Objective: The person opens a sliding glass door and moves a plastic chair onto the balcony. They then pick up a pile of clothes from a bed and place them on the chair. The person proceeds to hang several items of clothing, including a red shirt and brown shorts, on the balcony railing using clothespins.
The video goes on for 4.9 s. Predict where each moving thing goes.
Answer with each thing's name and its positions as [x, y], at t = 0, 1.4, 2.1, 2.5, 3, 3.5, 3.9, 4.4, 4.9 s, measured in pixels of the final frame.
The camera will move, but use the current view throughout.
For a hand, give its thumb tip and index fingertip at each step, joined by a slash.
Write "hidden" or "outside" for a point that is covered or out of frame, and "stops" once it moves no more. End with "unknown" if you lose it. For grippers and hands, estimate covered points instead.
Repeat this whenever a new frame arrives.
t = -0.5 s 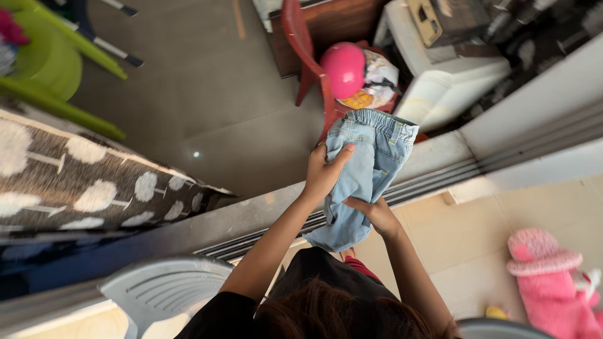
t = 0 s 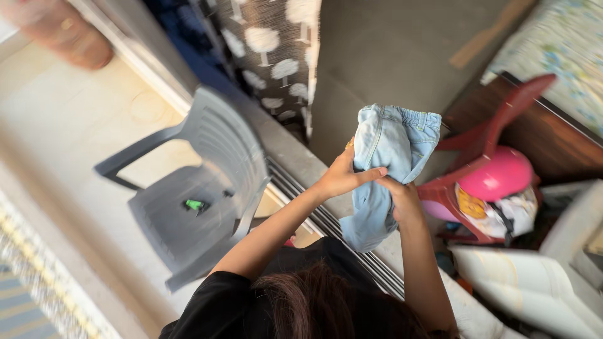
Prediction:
light blue denim shorts: [388, 165] [252, 124] [232, 149] stops
left hand: [383, 172]/[374, 134] [212, 144]/[198, 121] [167, 188]/[164, 184] outside/[134, 336] outside outside outside outside outside
right hand: [379, 177]/[383, 160] [262, 114]/[288, 104] [190, 153]/[188, 148] [102, 312]/[122, 298] outside outside outside outside outside

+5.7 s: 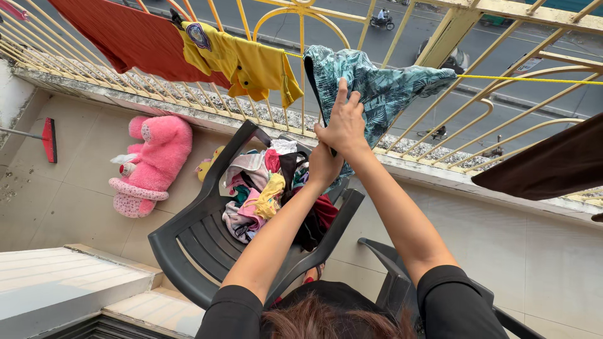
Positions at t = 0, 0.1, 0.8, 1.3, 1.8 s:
teal leaf-print garment: [369, 99] [367, 103] [366, 117] [360, 110] [316, 270]
left hand: [343, 146]/[333, 136] [344, 152]/[331, 141] [327, 195]/[321, 194] [331, 199]/[324, 162] [351, 234]/[361, 227]
right hand: [316, 127]/[346, 81] [321, 132]/[349, 84] [328, 162]/[344, 139] [356, 196]/[361, 173] [340, 254]/[351, 249]

